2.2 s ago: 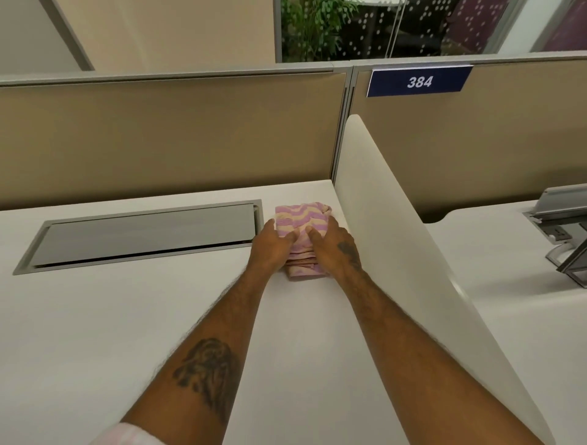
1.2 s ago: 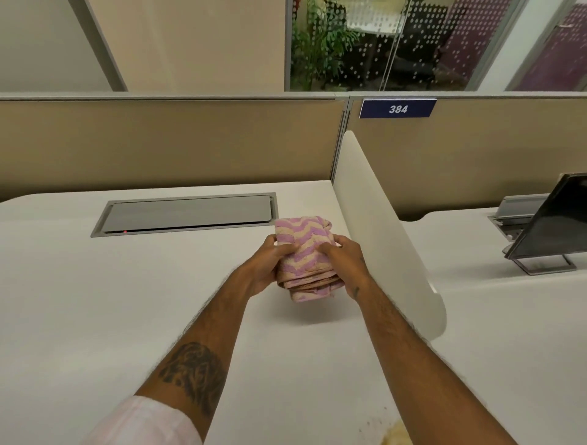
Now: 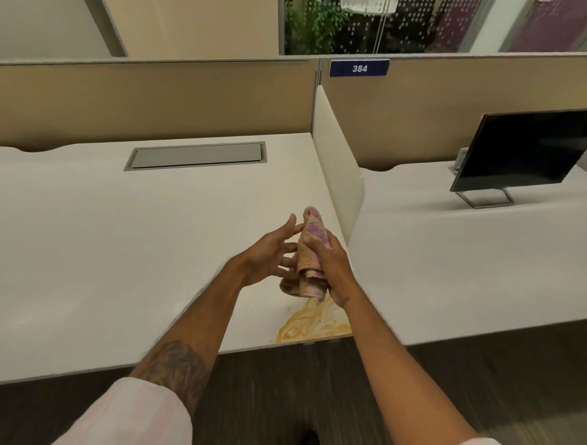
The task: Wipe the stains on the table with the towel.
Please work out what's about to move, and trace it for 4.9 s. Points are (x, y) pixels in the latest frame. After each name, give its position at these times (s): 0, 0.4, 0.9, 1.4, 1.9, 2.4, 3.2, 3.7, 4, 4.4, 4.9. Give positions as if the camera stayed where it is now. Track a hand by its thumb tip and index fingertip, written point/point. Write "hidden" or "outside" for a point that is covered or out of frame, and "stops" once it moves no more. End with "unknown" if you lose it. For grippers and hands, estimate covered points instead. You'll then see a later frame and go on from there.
pink and cream zigzag towel: (310, 255) (366, 271) (328, 270) (325, 271) (312, 276) (313, 285) (313, 295) (300, 311) (298, 330) (294, 338) (318, 326)
left hand: (300, 217)/(316, 228) (270, 264)/(263, 258) (246, 294)/(231, 273) stops
right hand: (307, 237)/(310, 230) (357, 253)/(366, 239) (320, 281)/(329, 254) (318, 283)/(318, 258) (306, 289)/(303, 264) (309, 293)/(303, 272) (306, 296)/(302, 277) (286, 315)/(282, 292) (298, 345)/(281, 327) (292, 352)/(275, 344) (315, 338)/(302, 319)

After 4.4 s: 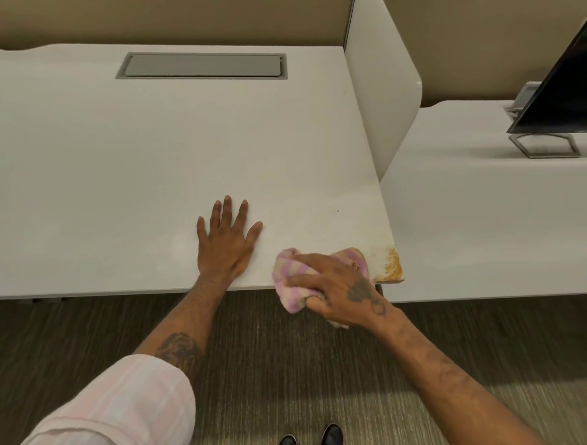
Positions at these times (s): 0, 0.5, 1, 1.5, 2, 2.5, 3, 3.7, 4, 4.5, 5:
pink and cream zigzag towel: (312, 279) (342, 268) (375, 271) (408, 286) (378, 197) (362, 235) (391, 244) (354, 288) (425, 252) (387, 213) (421, 324)
right hand: (309, 293)/(289, 283) (337, 281)/(322, 259) (373, 284)/(364, 256) (406, 279)/(387, 265) (372, 185)/(360, 164) (350, 232)/(333, 221) (374, 222)/(361, 231) (336, 280)/(331, 292) (405, 235)/(397, 247) (383, 224)/(386, 224) (404, 282)/(393, 283)

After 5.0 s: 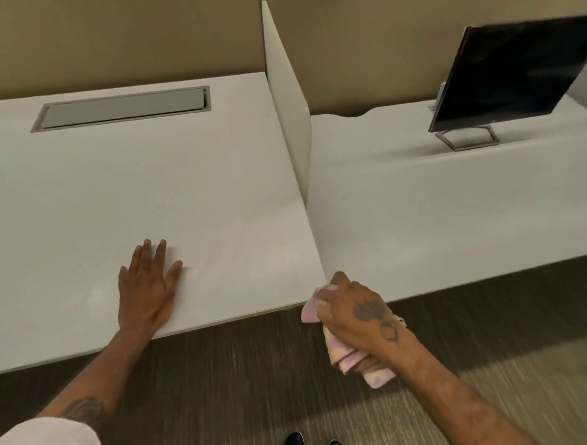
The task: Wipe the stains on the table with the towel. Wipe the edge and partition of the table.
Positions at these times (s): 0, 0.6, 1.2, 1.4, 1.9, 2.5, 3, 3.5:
pink and cream zigzag towel: (344, 339) (366, 264) (324, 250) (325, 250) (321, 252) (333, 281) (352, 321) (371, 319)
left hand: (176, 266)/(160, 245) (300, 240)/(290, 217) (301, 242)/(296, 216) (303, 242)/(296, 216) (305, 239)/(299, 215) (302, 238)/(295, 215) stops
right hand: (323, 301)/(318, 301) (376, 229)/(358, 233) (324, 223)/(317, 209) (322, 221)/(316, 206) (319, 218)/(309, 208) (326, 247)/(314, 236) (336, 288)/(325, 270) (356, 286)/(345, 273)

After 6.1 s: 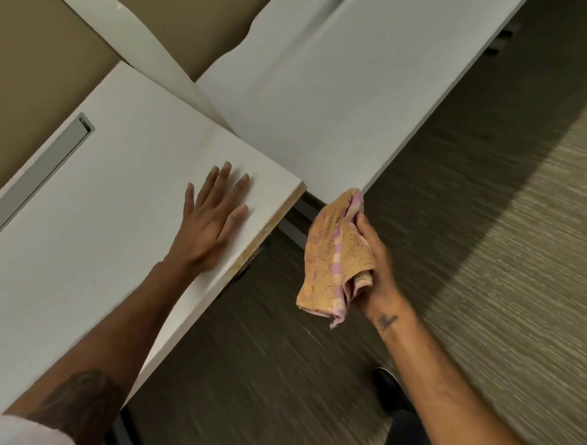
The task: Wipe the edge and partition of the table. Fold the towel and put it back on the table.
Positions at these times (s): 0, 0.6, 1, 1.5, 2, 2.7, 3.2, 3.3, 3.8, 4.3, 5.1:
pink and cream zigzag towel: (335, 257) (271, 228) (276, 228) (259, 261) (249, 282) (213, 336) (241, 364) (263, 348) (241, 325) (323, 216) (205, 395)
left hand: (241, 207)/(245, 173) (238, 206)/(245, 174) (238, 204)/(245, 174) (239, 204)/(246, 172) (239, 205)/(245, 173) (239, 204)/(246, 174) (239, 202)/(246, 174) (239, 203)/(246, 174) (239, 204)/(246, 174) (237, 205)/(245, 175) (191, 190)/(206, 172)
right hand: (356, 212)/(331, 211) (285, 193)/(315, 171) (289, 198)/(314, 177) (265, 232)/(288, 201) (248, 254)/(270, 218) (208, 312)/(228, 271) (234, 342)/(230, 309) (264, 313)/(268, 285) (243, 298)/(240, 272) (306, 208)/(293, 175) (187, 363)/(182, 330)

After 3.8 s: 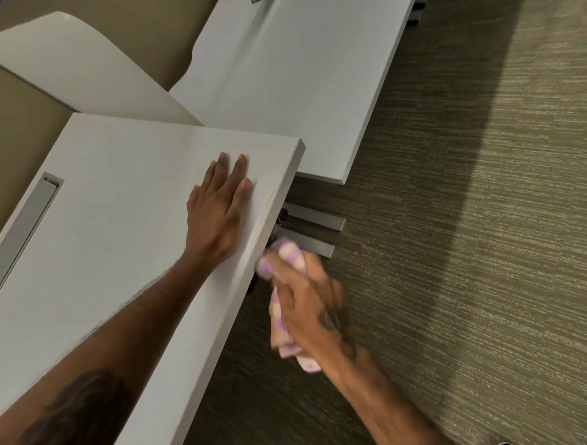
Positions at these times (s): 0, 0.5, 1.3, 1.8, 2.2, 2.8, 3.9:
pink and cream zigzag towel: (286, 303) (335, 158) (277, 379) (234, 299) (224, 258) (144, 228) (53, 135)
left hand: (243, 181)/(240, 153) (242, 181)/(240, 154) (190, 179)/(200, 160) (156, 278)/(223, 258) (144, 240)/(193, 224) (34, 223)/(112, 227) (31, 143)/(13, 151)
right hand: (279, 273)/(267, 250) (314, 156)/(290, 129) (245, 355)/(227, 323) (172, 284)/(192, 191) (162, 212)/(193, 138) (91, 200)/(155, 180) (32, 109)/(56, 110)

